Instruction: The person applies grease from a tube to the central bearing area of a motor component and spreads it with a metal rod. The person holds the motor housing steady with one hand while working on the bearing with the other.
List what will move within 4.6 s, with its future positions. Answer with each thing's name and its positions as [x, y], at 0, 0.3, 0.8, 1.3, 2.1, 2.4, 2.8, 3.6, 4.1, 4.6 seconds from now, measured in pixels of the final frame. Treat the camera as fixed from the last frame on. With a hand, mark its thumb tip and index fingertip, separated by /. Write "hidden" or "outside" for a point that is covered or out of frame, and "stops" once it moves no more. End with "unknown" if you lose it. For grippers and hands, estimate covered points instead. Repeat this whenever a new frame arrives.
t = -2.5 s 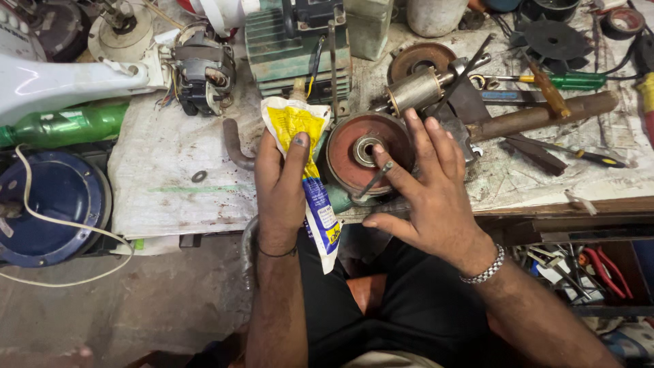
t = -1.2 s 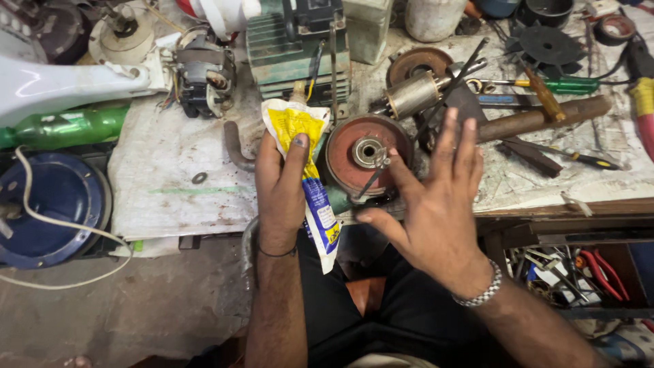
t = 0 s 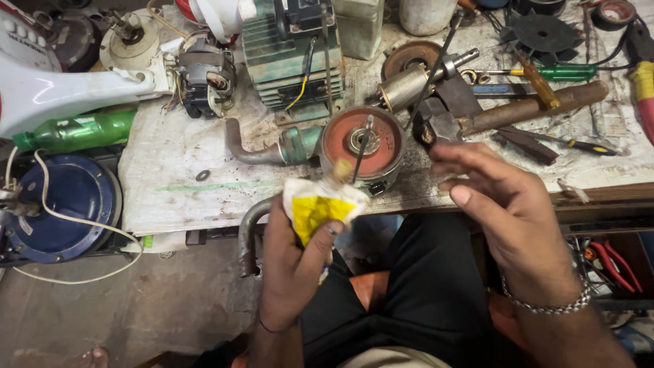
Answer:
yellow, white and blue grease tube: [321, 213] [353, 231] [348, 231] [357, 233] [359, 236] [359, 238] [327, 252] [181, 140] [185, 134] [166, 147]
left hand: [334, 225]/[317, 196] [362, 232]/[357, 223] [347, 226]/[346, 221] [351, 233]/[351, 222] [356, 237]/[345, 245] [358, 236]/[342, 250] [323, 254]/[322, 258] [169, 113]/[148, 90] [170, 101]/[158, 85] [288, 133]/[282, 110]
right hand: [452, 196]/[439, 154] [432, 232]/[409, 191] [462, 220]/[440, 169] [429, 244]/[397, 200] [424, 247]/[393, 197] [417, 250]/[385, 198] [433, 247]/[412, 192] [390, 171]/[383, 126] [408, 166]/[400, 121] [397, 174]/[393, 127]

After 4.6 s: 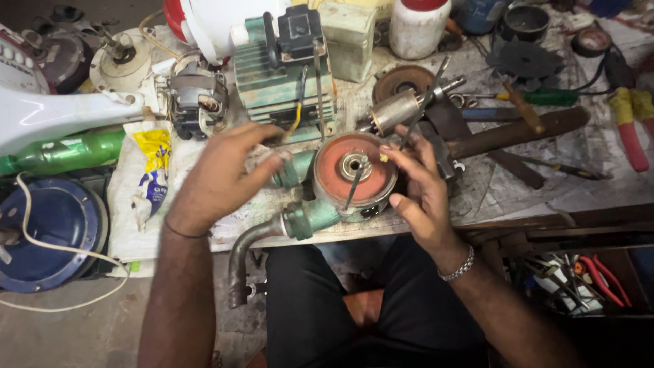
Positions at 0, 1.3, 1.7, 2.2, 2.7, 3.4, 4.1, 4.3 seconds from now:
left hand: [280, 155]/[275, 132] [316, 194]/[351, 131] [318, 194]/[367, 138] [323, 199]/[364, 140] stops
right hand: [390, 196]/[385, 149] [381, 212]/[386, 156] [379, 223]/[383, 167] [389, 225]/[383, 164] [377, 214]/[377, 163] [368, 216]/[379, 163] [371, 216]/[391, 151] [372, 216]/[382, 155]

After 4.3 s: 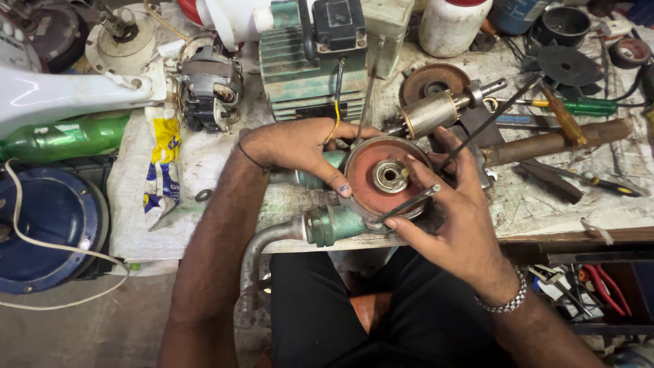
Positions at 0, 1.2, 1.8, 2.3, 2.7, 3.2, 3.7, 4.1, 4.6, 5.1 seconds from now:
right hand: [392, 222]/[409, 159] [376, 239]/[397, 170] [379, 235]/[399, 162] [367, 249]/[385, 169] [364, 248]/[387, 169] [378, 247]/[402, 166] [388, 251]/[401, 168] [401, 241]/[418, 169] [394, 243]/[411, 163] [369, 243]/[389, 169]

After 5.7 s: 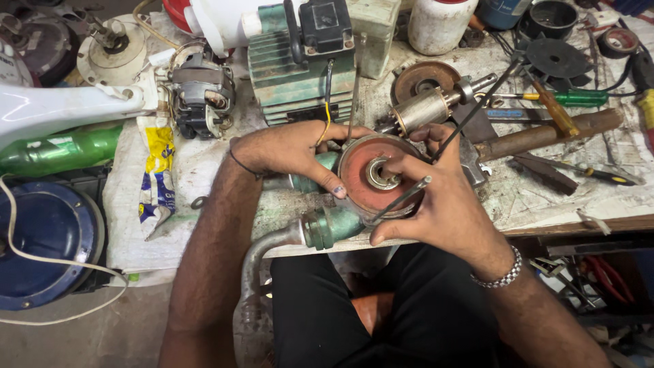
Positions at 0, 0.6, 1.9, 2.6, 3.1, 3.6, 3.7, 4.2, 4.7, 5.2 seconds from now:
right hand: [373, 249]/[385, 171] [386, 253]/[390, 175] [384, 256]/[410, 166] [399, 249]/[397, 160] [362, 262]/[397, 162] [373, 251]/[406, 163] [371, 249]/[402, 162] [391, 247]/[408, 162] [370, 243]/[400, 155] [370, 244]/[398, 157]

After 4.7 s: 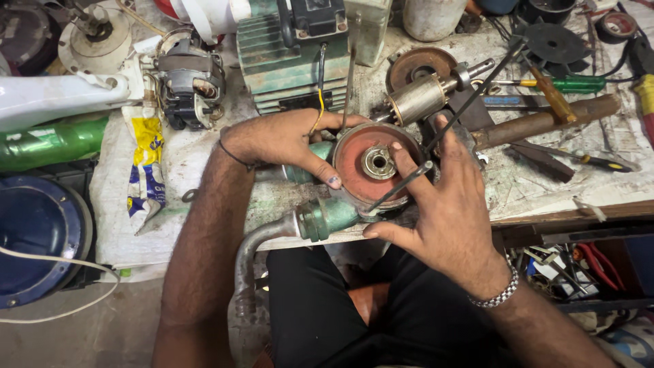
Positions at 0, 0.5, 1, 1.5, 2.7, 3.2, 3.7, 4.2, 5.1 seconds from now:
right hand: [366, 234]/[396, 144] [366, 235]/[394, 146] [365, 242]/[387, 150] [372, 237]/[398, 151] [368, 248]/[387, 172] [381, 253]/[391, 176] [396, 232]/[388, 176] [423, 226]/[415, 165] [360, 242]/[378, 160]

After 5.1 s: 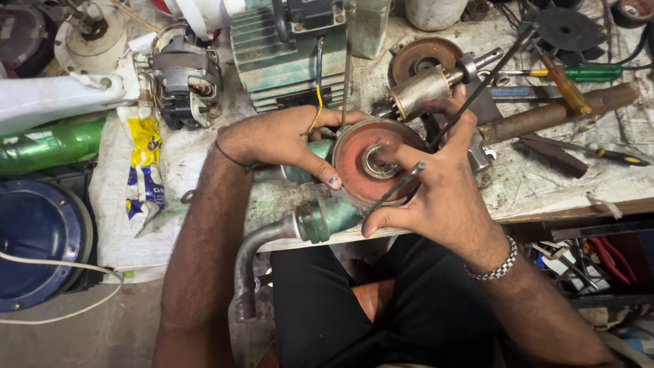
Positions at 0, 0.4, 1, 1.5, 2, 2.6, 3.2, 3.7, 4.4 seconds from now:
right hand: [362, 241]/[380, 157] [368, 249]/[380, 154] [380, 255]/[389, 154] [388, 255]/[395, 163] [382, 247]/[397, 152] [356, 238]/[390, 146] [364, 244]/[396, 149] [365, 241]/[388, 158] [388, 253]/[385, 183]

